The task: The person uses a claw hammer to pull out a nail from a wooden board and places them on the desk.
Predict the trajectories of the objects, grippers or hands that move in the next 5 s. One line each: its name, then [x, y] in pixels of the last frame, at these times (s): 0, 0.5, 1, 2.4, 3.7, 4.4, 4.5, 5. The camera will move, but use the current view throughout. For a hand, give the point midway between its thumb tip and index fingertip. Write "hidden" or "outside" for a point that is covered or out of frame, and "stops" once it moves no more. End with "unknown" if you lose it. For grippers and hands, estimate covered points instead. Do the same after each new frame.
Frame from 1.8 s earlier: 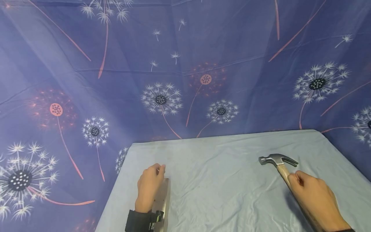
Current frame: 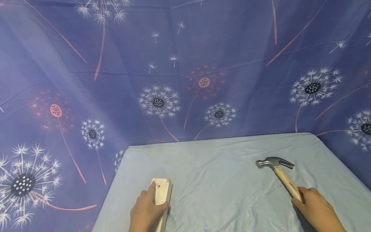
claw hammer with wooden handle: [292, 188] [293, 186] [295, 187] [284, 184] [271, 183] [266, 185] [265, 186] [260, 193]
wooden board: [161, 205] [162, 198] [166, 198] [197, 190] [212, 195] [211, 196] stops
small metal nail: [159, 186] [161, 174] [165, 174] [197, 166] [212, 171] hidden hidden hidden
left hand: [161, 195] [163, 181] [167, 181] [200, 174] [215, 179] [213, 170] [216, 169] [223, 170]
right hand: [299, 199] [302, 193] [301, 192] [289, 189] [275, 186] [270, 190] [270, 192] [262, 200]

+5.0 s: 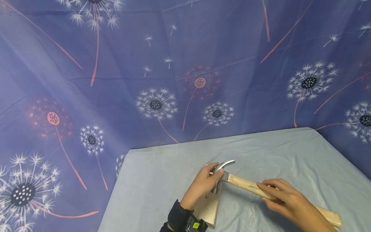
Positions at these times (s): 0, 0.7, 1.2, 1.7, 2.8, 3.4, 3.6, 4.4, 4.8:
claw hammer with wooden handle: [261, 191] [261, 185] [260, 168] [261, 162] [254, 151] [247, 144] [240, 144] [217, 148] [213, 145]
wooden board: [211, 200] [211, 200] [211, 200] [211, 200] [211, 200] [211, 200] [211, 200] [205, 193] [206, 191]
left hand: [223, 169] [223, 176] [217, 169] [221, 172] [224, 177] [205, 174] [201, 182] [207, 198] [209, 198]
right hand: [264, 197] [265, 190] [270, 188] [267, 165] [252, 150] [241, 147] [235, 147] [214, 149] [208, 143]

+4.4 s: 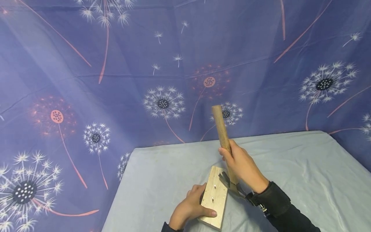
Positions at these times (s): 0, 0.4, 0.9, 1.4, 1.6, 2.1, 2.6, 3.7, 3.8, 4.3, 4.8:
claw hammer with wooden handle: [227, 150] [221, 146] [214, 142] [221, 141] [226, 143] [220, 144] [215, 143] [231, 145] [231, 145] [240, 148] [241, 148]
right hand: [223, 150] [217, 144] [211, 142] [218, 144] [224, 145] [217, 145] [213, 144] [227, 146] [227, 146] [235, 150] [235, 149]

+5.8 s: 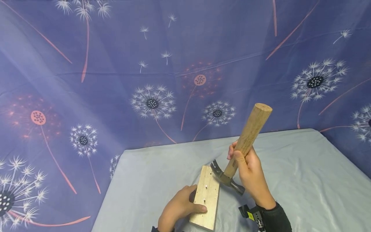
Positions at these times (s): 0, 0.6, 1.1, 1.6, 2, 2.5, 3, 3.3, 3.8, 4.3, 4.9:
claw hammer with wooden handle: [243, 147] [229, 156] [227, 157] [222, 162] [226, 159] [226, 158] [224, 158] [219, 160] [208, 160] [200, 157] [191, 157]
small metal nail: [215, 169] [202, 181] [198, 184] [192, 182] [183, 181] [182, 194] [183, 199] [183, 199] hidden hidden hidden
left hand: [204, 201] [208, 185] [202, 188] [195, 185] [185, 182] [184, 197] [185, 197] [192, 189] [199, 197] stops
right hand: [236, 150] [223, 161] [220, 164] [216, 169] [220, 165] [221, 163] [219, 163] [214, 163] [204, 164] [198, 162] [188, 162]

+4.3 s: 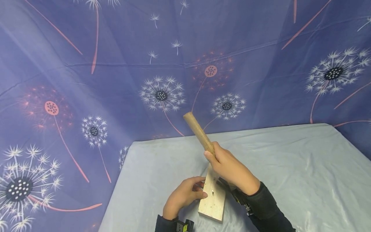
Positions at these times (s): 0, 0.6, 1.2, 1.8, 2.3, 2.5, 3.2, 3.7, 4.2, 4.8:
claw hammer with wooden handle: [210, 150] [201, 150] [205, 151] [226, 149] [230, 148] [233, 147] [240, 147] [240, 147] [240, 148] [233, 151]
small metal nail: hidden hidden hidden [216, 176] [217, 176] [218, 175] [214, 178] [213, 178] [201, 171] [188, 188]
left hand: [208, 190] [208, 190] [208, 192] [208, 192] [209, 193] [209, 193] [219, 180] [218, 182] [203, 175] [187, 192]
right hand: [208, 155] [198, 155] [200, 156] [220, 153] [224, 153] [228, 152] [233, 154] [234, 155] [234, 153] [228, 152]

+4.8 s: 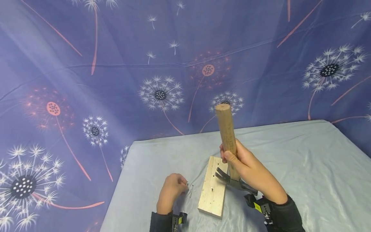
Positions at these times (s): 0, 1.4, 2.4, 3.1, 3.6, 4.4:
claw hammer with wooden handle: [230, 148] [208, 161] [207, 160] [212, 162] [212, 162] [256, 146]
small metal nail: [212, 189] [212, 189] [212, 189] [212, 188] [212, 187] [217, 174]
left hand: [187, 189] [207, 195] stops
right hand: [225, 149] [206, 168] [202, 166] [207, 168] [207, 167] [246, 155]

